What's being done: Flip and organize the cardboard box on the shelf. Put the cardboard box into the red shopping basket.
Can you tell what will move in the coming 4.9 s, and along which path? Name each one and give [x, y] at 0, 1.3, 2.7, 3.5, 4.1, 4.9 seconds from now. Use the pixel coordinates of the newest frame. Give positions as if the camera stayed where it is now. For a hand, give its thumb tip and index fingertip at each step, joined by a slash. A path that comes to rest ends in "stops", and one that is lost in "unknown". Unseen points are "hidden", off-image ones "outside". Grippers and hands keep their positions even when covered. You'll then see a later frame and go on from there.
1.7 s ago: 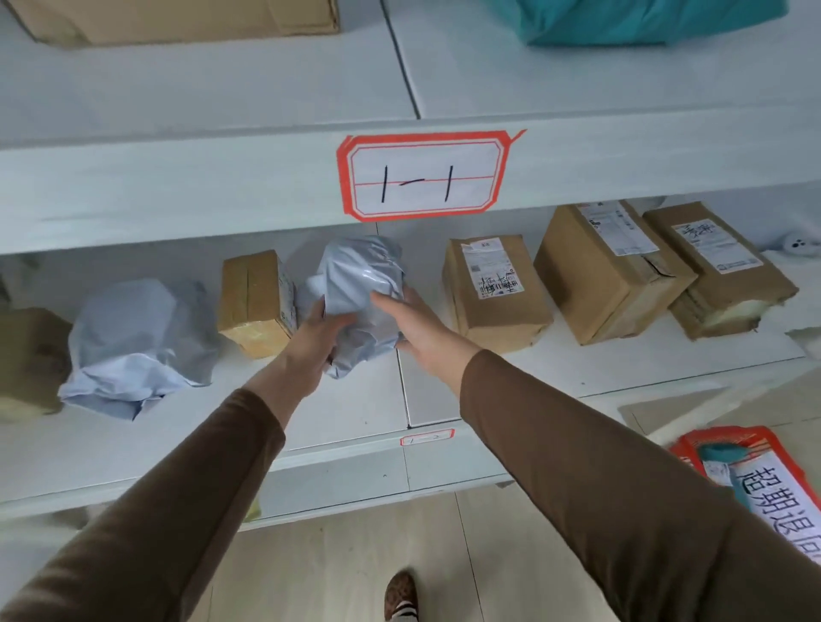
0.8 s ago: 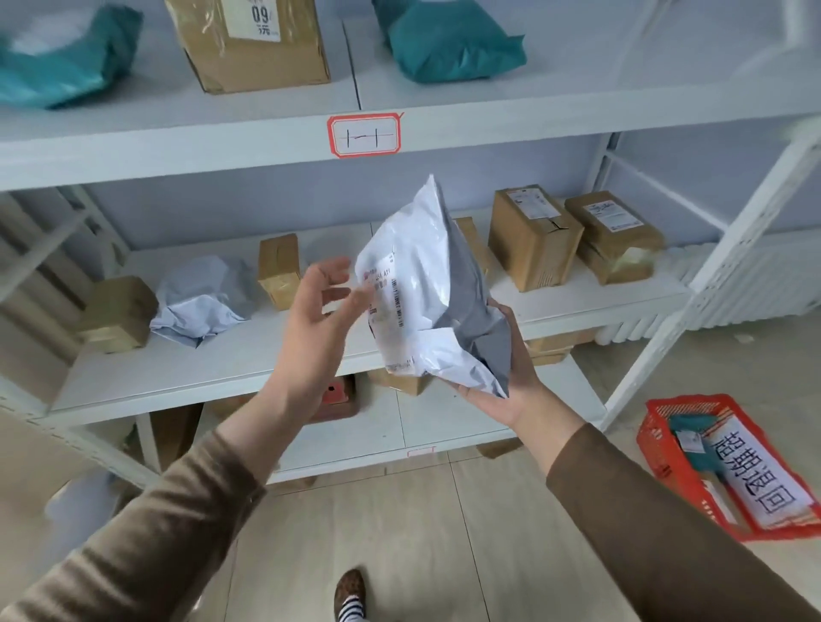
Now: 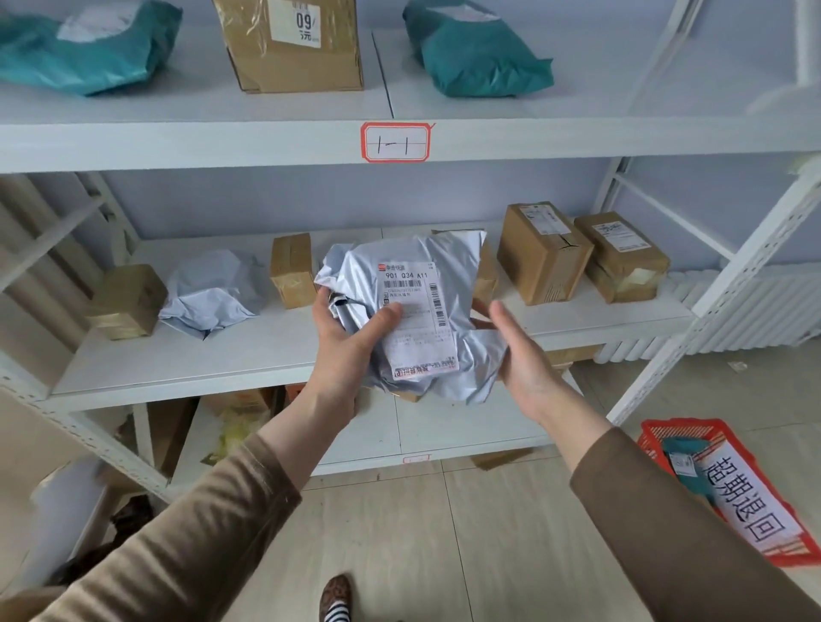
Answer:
crumpled white plastic mailer: [410, 315] [377, 287] [380, 264] stops
brown cardboard box with black handwriting on its label: [293, 269] [293, 269] [295, 266] [292, 279] [287, 335] [277, 356]
left hand: [401, 309]/[351, 285] [367, 281]/[356, 273] [284, 267]/[288, 269] [254, 319]/[257, 283] [242, 360]/[273, 339] [235, 345]/[297, 352]
right hand: [484, 304]/[462, 304] [389, 284]/[395, 295] [299, 269]/[303, 268] [315, 310]/[329, 293] [310, 369]/[337, 332] [329, 363]/[334, 349]

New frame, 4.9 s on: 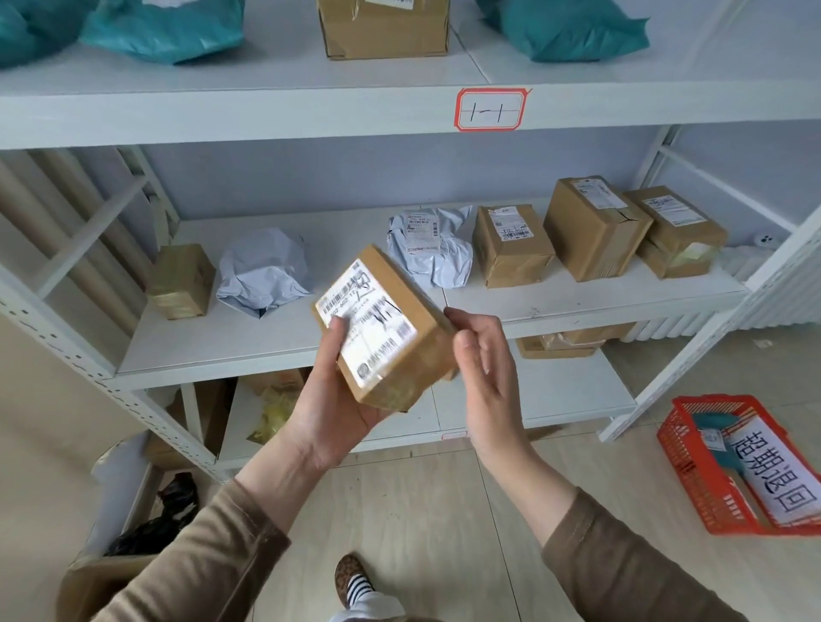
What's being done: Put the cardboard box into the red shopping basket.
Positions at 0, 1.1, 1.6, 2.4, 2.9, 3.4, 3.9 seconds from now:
brown cardboard box with black handwriting on its label: [382, 328] [511, 312] [642, 307] outside outside outside outside
left hand: [348, 317]/[393, 325] [490, 343]/[474, 306] [611, 326]/[600, 303] outside outside outside outside/[813, 475]
right hand: [458, 332]/[445, 321] [545, 332]/[530, 321] [666, 332]/[668, 335] outside outside outside outside

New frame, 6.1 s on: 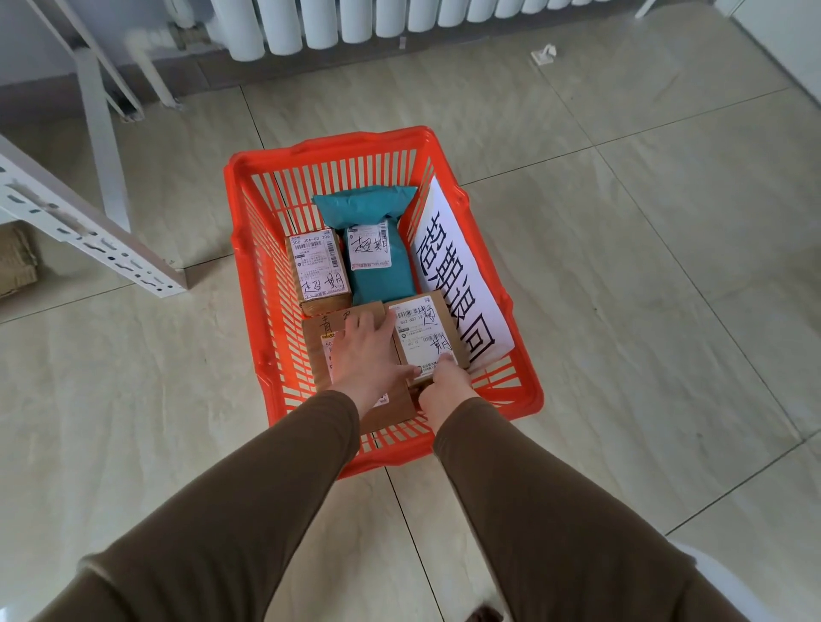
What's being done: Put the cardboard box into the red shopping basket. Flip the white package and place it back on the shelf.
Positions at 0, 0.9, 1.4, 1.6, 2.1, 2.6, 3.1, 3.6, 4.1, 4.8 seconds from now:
left hand: [420, 367]/[390, 307] [364, 309]/[300, 222] unknown
right hand: [442, 355]/[438, 361] [456, 269]/[449, 305] unknown

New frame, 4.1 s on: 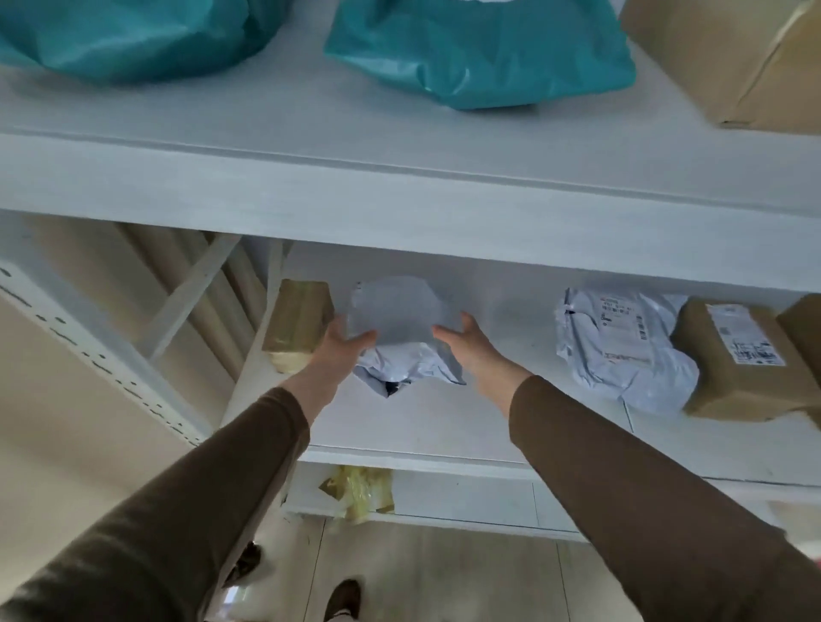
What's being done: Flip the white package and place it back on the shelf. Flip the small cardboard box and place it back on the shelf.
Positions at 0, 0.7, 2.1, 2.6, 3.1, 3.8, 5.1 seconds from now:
rounded white plastic mailer: [402, 332] [432, 400] [540, 398] [526, 420] [453, 395] [467, 332] [480, 329]
small taped cardboard box marked 8772: [299, 324] [299, 324] [299, 324] [299, 324] [299, 324] [299, 324] [372, 319]
left hand: [376, 338]/[359, 325] [406, 384]/[418, 405] [443, 480]/[457, 416] [526, 485]/[505, 419] [445, 410]/[406, 399] [446, 355]/[441, 332] [364, 353]/[350, 329]
right hand: [433, 330]/[449, 315] [462, 386]/[475, 380] [548, 511]/[632, 411] [602, 493]/[570, 441] [488, 430]/[497, 419] [490, 362]/[499, 351] [384, 335]/[399, 329]

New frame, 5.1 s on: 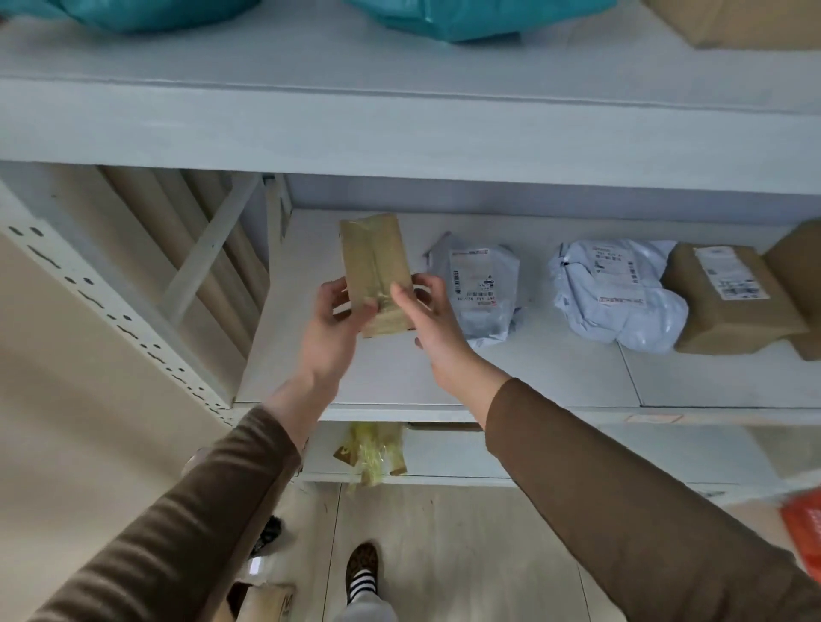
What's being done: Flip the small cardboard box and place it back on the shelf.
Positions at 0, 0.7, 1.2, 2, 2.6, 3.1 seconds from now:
small taped cardboard box marked 8772: [377, 274] [542, 363] [508, 354] [429, 345] [338, 297] [336, 295]
left hand: [373, 303]/[358, 283] [553, 388]/[500, 347] [456, 377]/[520, 376] [411, 327]/[424, 339] [331, 313]/[331, 308] [327, 312]/[331, 304]
right hand: [391, 283]/[404, 279] [609, 379]/[531, 386] [535, 444]/[582, 356] [441, 331]/[430, 338] [353, 300]/[353, 313] [355, 312]/[345, 308]

